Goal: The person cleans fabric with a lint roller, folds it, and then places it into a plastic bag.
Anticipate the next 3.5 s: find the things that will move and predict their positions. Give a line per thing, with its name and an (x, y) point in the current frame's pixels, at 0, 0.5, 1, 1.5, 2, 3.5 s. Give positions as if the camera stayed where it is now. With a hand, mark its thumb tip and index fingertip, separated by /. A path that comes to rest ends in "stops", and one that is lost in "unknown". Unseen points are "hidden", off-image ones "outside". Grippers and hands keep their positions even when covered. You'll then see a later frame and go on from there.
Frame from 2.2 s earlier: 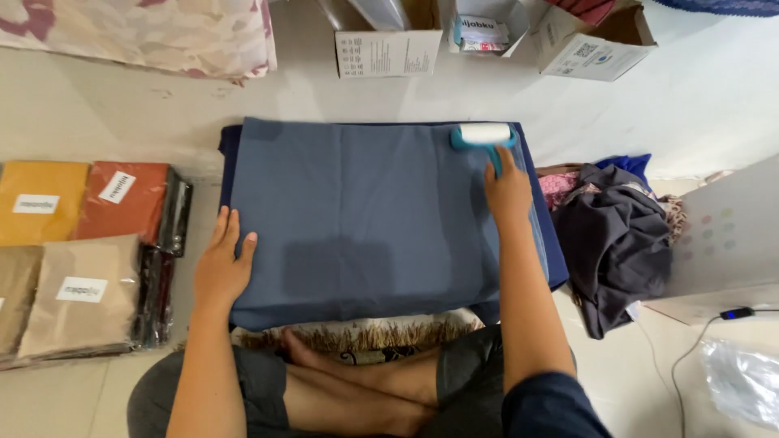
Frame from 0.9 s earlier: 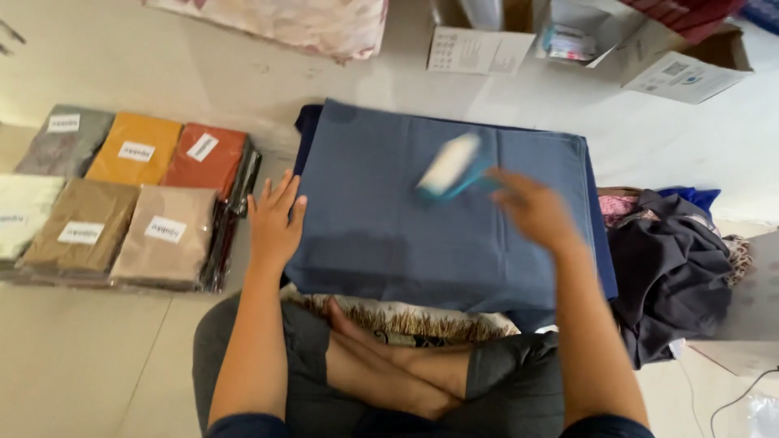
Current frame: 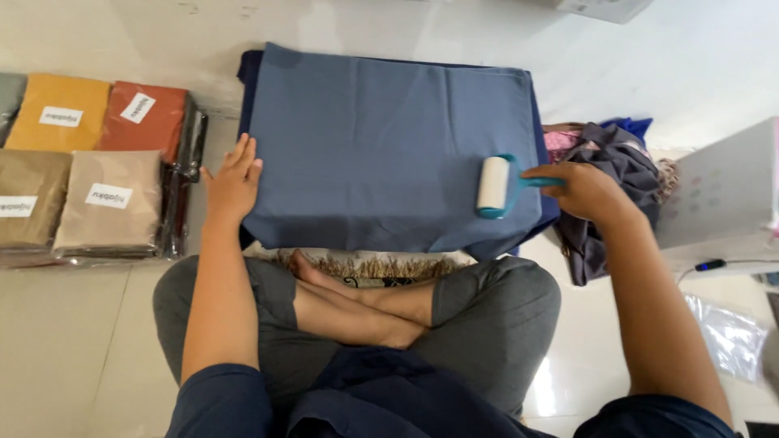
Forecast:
blue-gray fabric: (389, 148) (392, 155) (392, 155) (386, 186) (389, 190) (417, 210)
teal lint roller: (509, 185) (616, 62) outside outside stops
left hand: (258, 161)/(253, 141) (254, 153)/(249, 133) (260, 155)/(254, 135) (251, 98)/(233, 88) (246, 80)/(231, 78) (271, 173)/(267, 161)
right hand: (542, 192)/(521, 176) (644, 101)/(641, 74) outside (525, 112)/(550, 104) (536, 111)/(546, 108) (536, 176)/(544, 157)

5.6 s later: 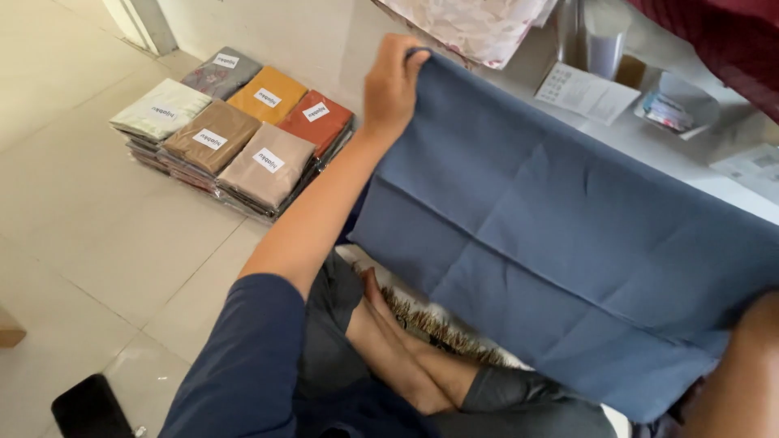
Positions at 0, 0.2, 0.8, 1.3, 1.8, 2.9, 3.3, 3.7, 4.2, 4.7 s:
blue-gray fabric: (554, 237) (538, 245) (491, 277) (493, 253) (497, 238) (477, 239) (465, 252) (459, 247) (466, 256) (468, 266)
teal lint roller: outside outside outside outside outside (446, 146) (462, 223) (487, 168) (521, 223) (541, 240)
left hand: (421, 56)/(419, 52) (429, 78)/(424, 75) (424, 142)/(414, 126) (450, 178)/(450, 157) (431, 156)/(428, 135) (401, 157)/(399, 138) (400, 165)/(398, 147) (412, 173)/(410, 155) (413, 178)/(410, 159) (406, 184)/(403, 163)

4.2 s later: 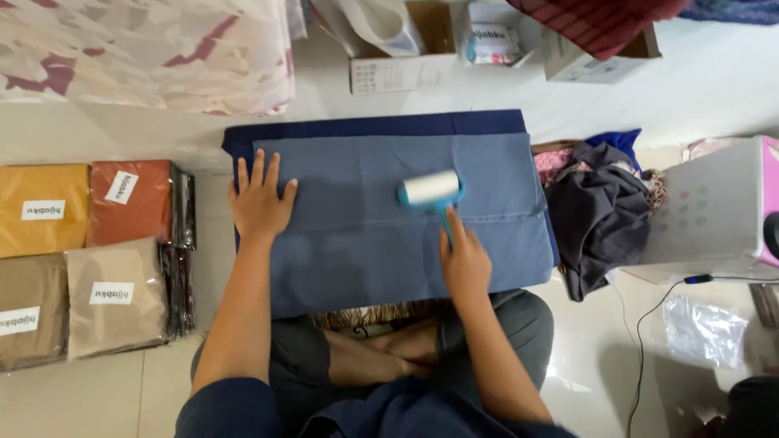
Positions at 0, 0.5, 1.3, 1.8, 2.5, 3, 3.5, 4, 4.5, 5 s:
blue-gray fabric: (396, 224) (402, 232) (398, 234) (389, 244) (404, 230) (404, 230) (394, 182) (400, 176) (406, 177) (397, 187)
teal lint roller: (433, 197) (457, 204) (510, 189) (534, 180) (654, 57) (640, 64) stops
left hand: (293, 183)/(276, 159) (291, 193)/(273, 168) (296, 198)/(276, 174) (293, 204)/(273, 180) (297, 200)/(285, 176) (351, 255)/(375, 232) (289, 267)/(325, 238) (267, 234)/(273, 228) (248, 135)/(253, 152) (268, 150)/(255, 158)
right hand: (443, 234)/(447, 210) (459, 240)/(463, 218) (503, 222)/(511, 201) (524, 209)/(534, 190) (635, 94)/(657, 70) (447, 218)/(450, 194) (475, 240)/(457, 220) (551, 215)/(550, 208) (551, 126)/(549, 133) (529, 142)/(532, 145)

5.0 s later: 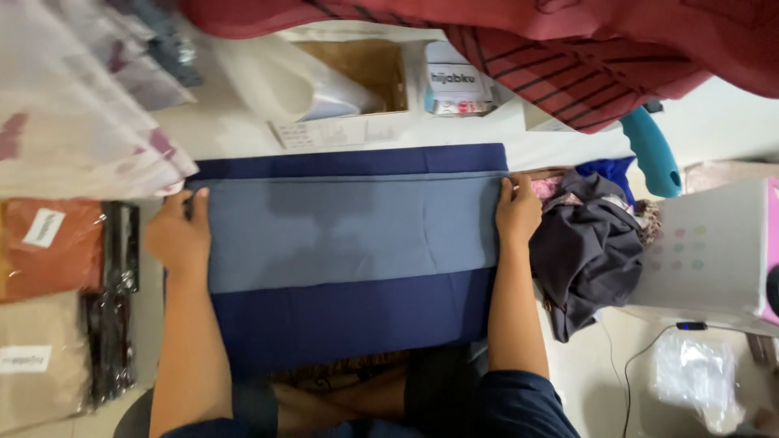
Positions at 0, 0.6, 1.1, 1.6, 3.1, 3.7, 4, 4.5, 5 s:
blue-gray fabric: (355, 231) (362, 226) (357, 231) (354, 250) (370, 276) (381, 262) (381, 262) (381, 262) (390, 257)
teal lint roller: (645, 140) (645, 140) (645, 140) (645, 140) (645, 140) (645, 140) (645, 140) (480, 281) (267, 329)
left hand: (204, 189)/(189, 197) (197, 190)/(189, 197) (191, 196)/(185, 191) (150, 224)/(157, 225) (345, 277)/(342, 251) (268, 268)/(248, 237) (269, 269)/(249, 235) (271, 272)/(253, 241) (253, 274)/(246, 247)
right hand: (506, 180)/(510, 182) (507, 175)/(513, 179) (503, 179)/(504, 172) (541, 194)/(537, 199) (363, 278)/(358, 251) (523, 202)/(528, 182) (664, 106)/(689, 77) (514, 294)/(535, 274) (326, 292)/(303, 295)

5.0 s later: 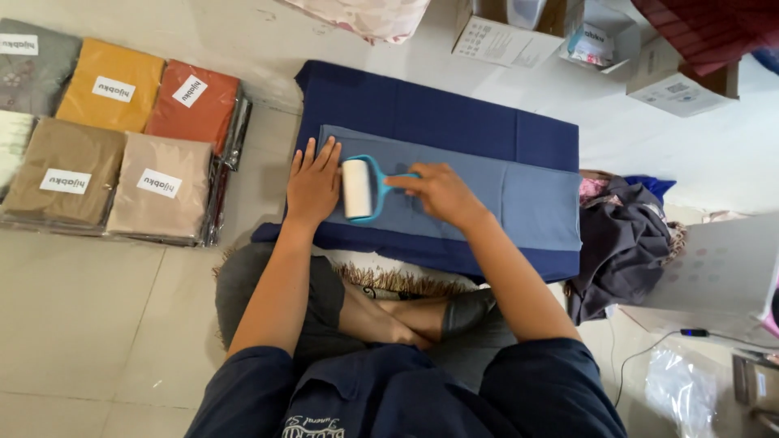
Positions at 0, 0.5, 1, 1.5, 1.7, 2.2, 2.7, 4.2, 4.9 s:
blue-gray fabric: (456, 189) (444, 193) (448, 177) (436, 189) (436, 188) (435, 198) (436, 192) (469, 211) (507, 209)
teal lint roller: (372, 187) (578, 211) (399, 215) (547, 220) (596, 229) (407, 164) (570, 180) outside outside
left hand: (339, 168)/(340, 144) (339, 173)/(336, 147) (339, 168)/(330, 142) (339, 170)/(329, 141) (340, 168)/(328, 140) (358, 166)/(354, 136) (360, 167)/(354, 140) (358, 170)/(356, 177) (526, 157)/(518, 154)
right hand: (409, 189)/(390, 185) (616, 224)/(595, 206) (437, 205)/(412, 205) (581, 231)/(554, 218) (625, 232)/(605, 223) (433, 161)/(410, 158) (591, 190)/(572, 177) (467, 262)/(465, 176) (523, 205)/(533, 178)

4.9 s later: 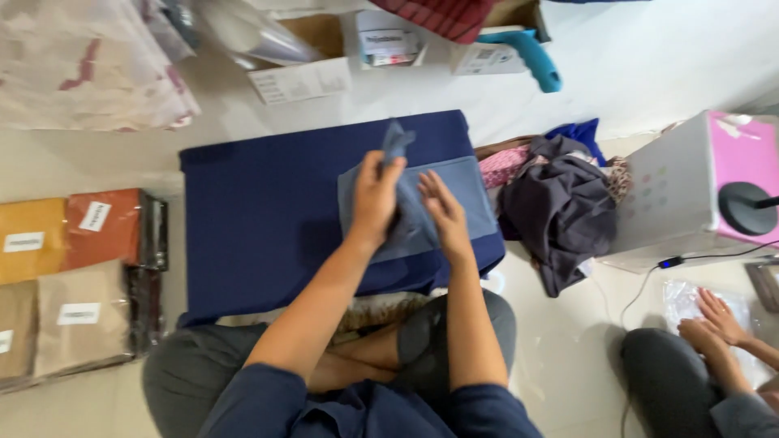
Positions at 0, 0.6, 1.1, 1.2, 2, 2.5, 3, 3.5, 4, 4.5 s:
blue-gray fabric: (416, 209) (398, 203) (404, 199) (411, 202) (437, 208) (390, 219) (353, 101) (345, 199) (349, 204) (342, 205)
teal lint roller: (527, 50) (527, 50) (527, 50) (527, 50) (527, 50) (527, 50) (527, 50) (527, 50) (509, 46) (349, 239)
left hand: (399, 160)/(394, 159) (462, 179)/(451, 173) (384, 217)/(365, 189) (392, 220)/(371, 191) (389, 247)/(376, 248) (335, 186)/(330, 173) (290, 115)/(289, 128) (335, 272)/(327, 265) (338, 259)/(328, 241) (341, 267)/(311, 239)
right hand: (426, 201)/(430, 172) (508, 243)/(506, 233) (414, 184)/(415, 161) (433, 179)/(438, 156) (378, 187)/(380, 178) (442, 171)/(440, 150) (415, 108)/(403, 101) (413, 245)/(401, 246) (531, 46)/(545, 28) (408, 256)/(405, 237)

